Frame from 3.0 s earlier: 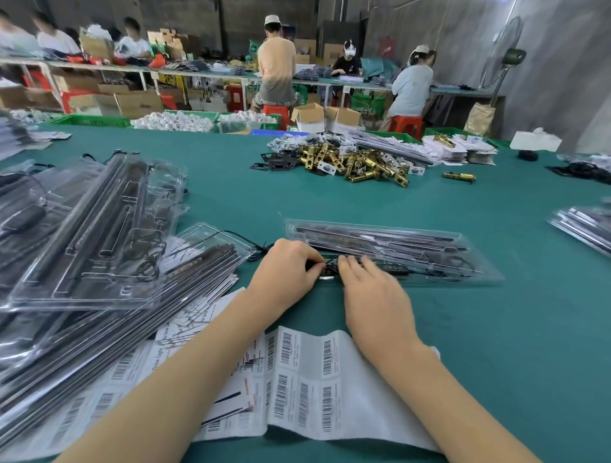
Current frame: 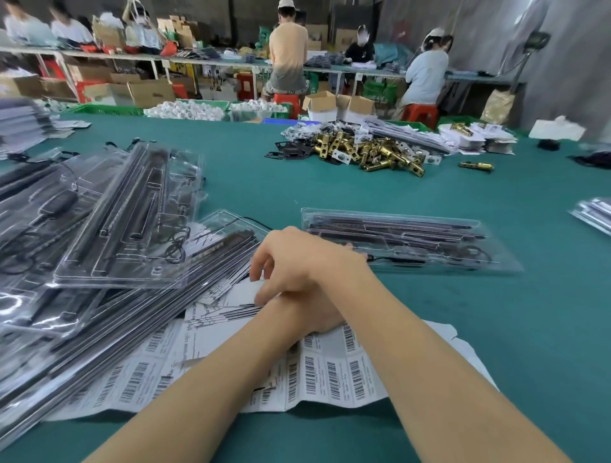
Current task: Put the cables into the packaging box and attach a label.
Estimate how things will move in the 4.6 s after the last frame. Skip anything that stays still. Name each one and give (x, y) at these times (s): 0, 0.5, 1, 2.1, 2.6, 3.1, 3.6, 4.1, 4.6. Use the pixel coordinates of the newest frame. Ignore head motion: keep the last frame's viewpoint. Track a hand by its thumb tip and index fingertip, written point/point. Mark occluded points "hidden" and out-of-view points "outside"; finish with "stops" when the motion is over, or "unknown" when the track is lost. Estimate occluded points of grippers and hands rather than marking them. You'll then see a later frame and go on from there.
small white instruction card: hidden (252, 280) (330, 229) (345, 244) (350, 239) (335, 246) (346, 246) (354, 250) (354, 251)
right hand: (252, 298)/(249, 280) (264, 256)/(243, 265) (349, 235)/(340, 227) (363, 250)/(356, 238) (371, 241)/(367, 226) (355, 272)/(337, 238) (346, 270)/(344, 242) (344, 272)/(337, 246) (339, 271)/(337, 245)

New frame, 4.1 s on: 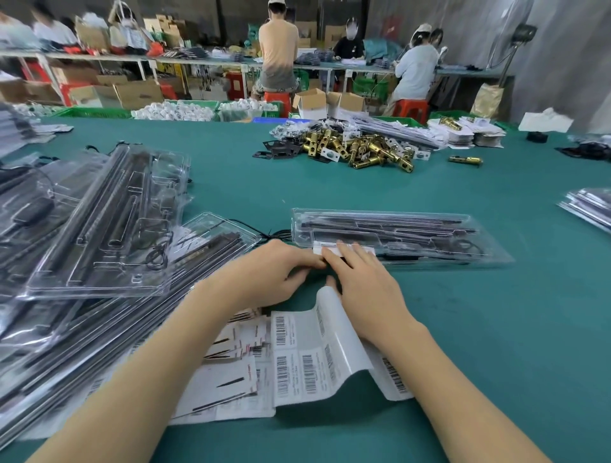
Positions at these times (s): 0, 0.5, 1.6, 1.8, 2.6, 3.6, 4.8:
clear plastic package of black light rods: (398, 238) (398, 238) (391, 231) (391, 231) (392, 230) (390, 226) (380, 237)
small white instruction card: (342, 249) (342, 250) (340, 247) (338, 248) (334, 250) (341, 244) (322, 240)
left hand: (309, 266)/(331, 265) (312, 262)/(312, 237) (314, 262)/(305, 252) (315, 262)/(304, 253) (312, 258)/(305, 252) (296, 251)/(296, 237) (278, 239)/(281, 244)
right hand: (332, 272)/(324, 246) (327, 272)/(325, 245) (326, 277)/(332, 254) (336, 274)/(339, 264) (337, 262)/(327, 250) (340, 262)/(347, 249) (388, 259)/(384, 246)

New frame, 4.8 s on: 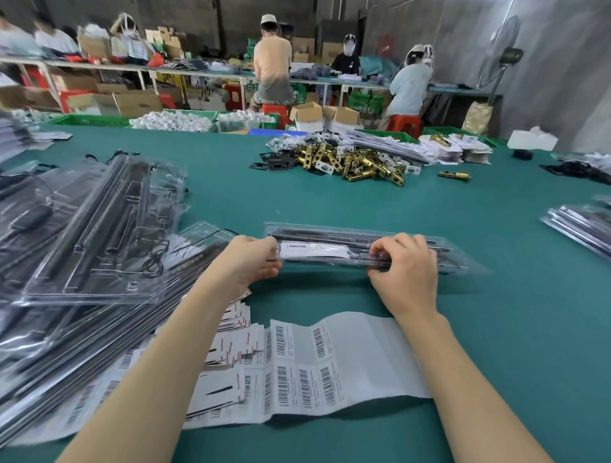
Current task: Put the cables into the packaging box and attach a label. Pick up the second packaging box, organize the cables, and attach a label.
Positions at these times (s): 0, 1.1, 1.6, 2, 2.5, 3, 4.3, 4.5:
clear plastic package of black light rods: (370, 249) (317, 193) (368, 200) (369, 252) (364, 263) (371, 263) stops
long sheet of barcode labels: (275, 369) (275, 369) (275, 369) (275, 369) (275, 369) (271, 361) stops
left hand: (271, 249)/(275, 255) (258, 210)/(273, 235) (284, 232)/(279, 238) (293, 240)/(270, 240) (290, 239)/(287, 240) (314, 319)/(314, 307) (312, 305)/(311, 296) (318, 307)/(313, 297)
right hand: (378, 270)/(374, 258) (279, 176)/(282, 167) (407, 177)/(410, 184) (398, 254)/(403, 270) (378, 260)/(388, 281) (308, 319)/(315, 321) (312, 303)/(318, 309) (316, 303)/(320, 310)

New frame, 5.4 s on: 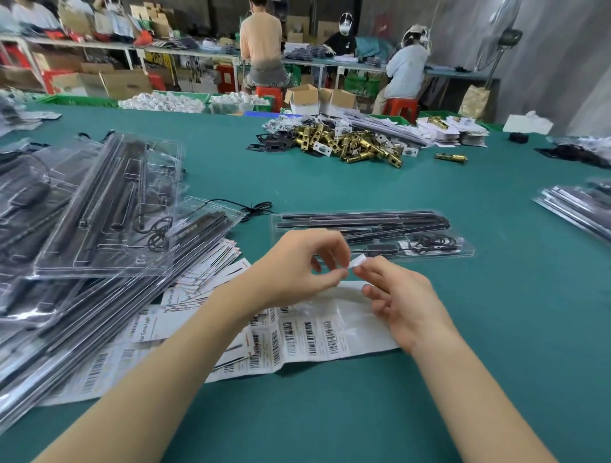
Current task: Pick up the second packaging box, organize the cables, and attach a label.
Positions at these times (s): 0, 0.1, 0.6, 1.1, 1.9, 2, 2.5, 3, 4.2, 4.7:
clear plastic package of black light rods: (370, 236) (370, 236) (370, 236) (370, 236) (370, 236) (370, 236) (370, 236) (370, 236) (373, 231) (349, 196)
white barcode sticker: (354, 262) (342, 261) (316, 235) (322, 232) (321, 243) (321, 243) (319, 245) (323, 244) (312, 239) (307, 202)
left hand: (346, 272)/(344, 264) (331, 258)/(331, 255) (307, 231)/(312, 227) (309, 236)/(306, 226) (307, 241)/(313, 241) (307, 241)/(313, 243) (306, 242)/(312, 245) (309, 261)/(311, 248) (302, 248)/(288, 238) (294, 243)/(280, 230)
right hand: (358, 266)/(354, 269) (356, 258)/(351, 263) (322, 220)/(322, 221) (333, 224)/(333, 227) (327, 232)/(327, 234) (328, 233)/(327, 236) (327, 237)/(324, 239) (340, 238)/(328, 236) (330, 253)/(326, 235) (322, 208)/(328, 203)

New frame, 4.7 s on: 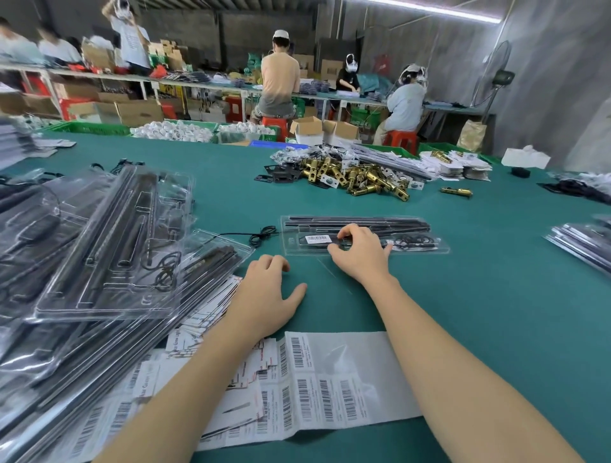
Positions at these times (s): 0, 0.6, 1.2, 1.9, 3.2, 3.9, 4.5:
clear plastic package of black light rods: (363, 236) (358, 213) (376, 217) stops
clear plastic package of black light rods: (119, 339) (119, 339) (119, 339) (231, 266) (285, 223) (304, 221) (266, 224)
white barcode sticker: (318, 239) (316, 213) (355, 227) stops
bundled black USB cable: (262, 235) (262, 235) (262, 235) hidden (231, 174) (372, 258) (310, 276)
left hand: (304, 281)/(289, 267) (306, 281)/(291, 272) (304, 282)/(288, 271) (314, 287)/(297, 277) (279, 219)/(251, 213) (286, 219)/(308, 223) (278, 226)/(274, 226)
right hand: (332, 243)/(337, 238) (321, 227)/(326, 213) (248, 228)/(257, 240) (315, 190)/(307, 204) (373, 279)/(363, 269) (354, 233)/(342, 233) (337, 264)/(331, 271)

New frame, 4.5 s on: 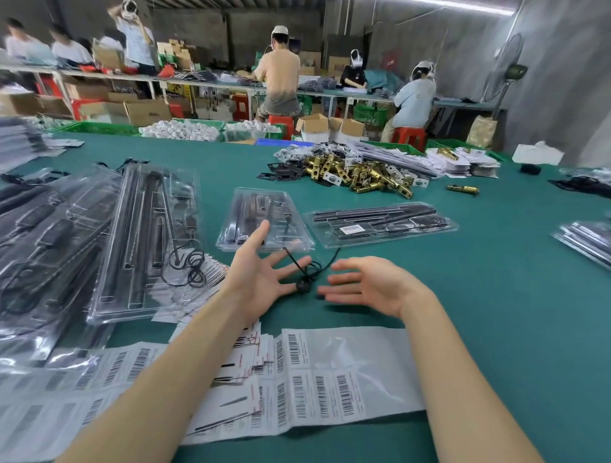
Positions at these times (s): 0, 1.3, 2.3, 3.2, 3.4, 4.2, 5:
clear plastic package of black light rods: (264, 221) (296, 220) (381, 255) stops
bundled black USB cable: (308, 274) (214, 300) (284, 305) (274, 247) (276, 241) (313, 254) (300, 248)
left hand: (275, 224)/(273, 224) (236, 236)/(240, 231) (297, 279)/(286, 262) (279, 252)/(280, 253) (277, 247)/(260, 242) (303, 271)/(314, 249) (300, 244)/(296, 246)
right hand: (336, 262)/(330, 269) (369, 224)/(362, 227) (325, 295)/(318, 287) (321, 243)/(310, 255) (318, 248)/(308, 258) (315, 263)/(314, 270) (303, 267)/(305, 274)

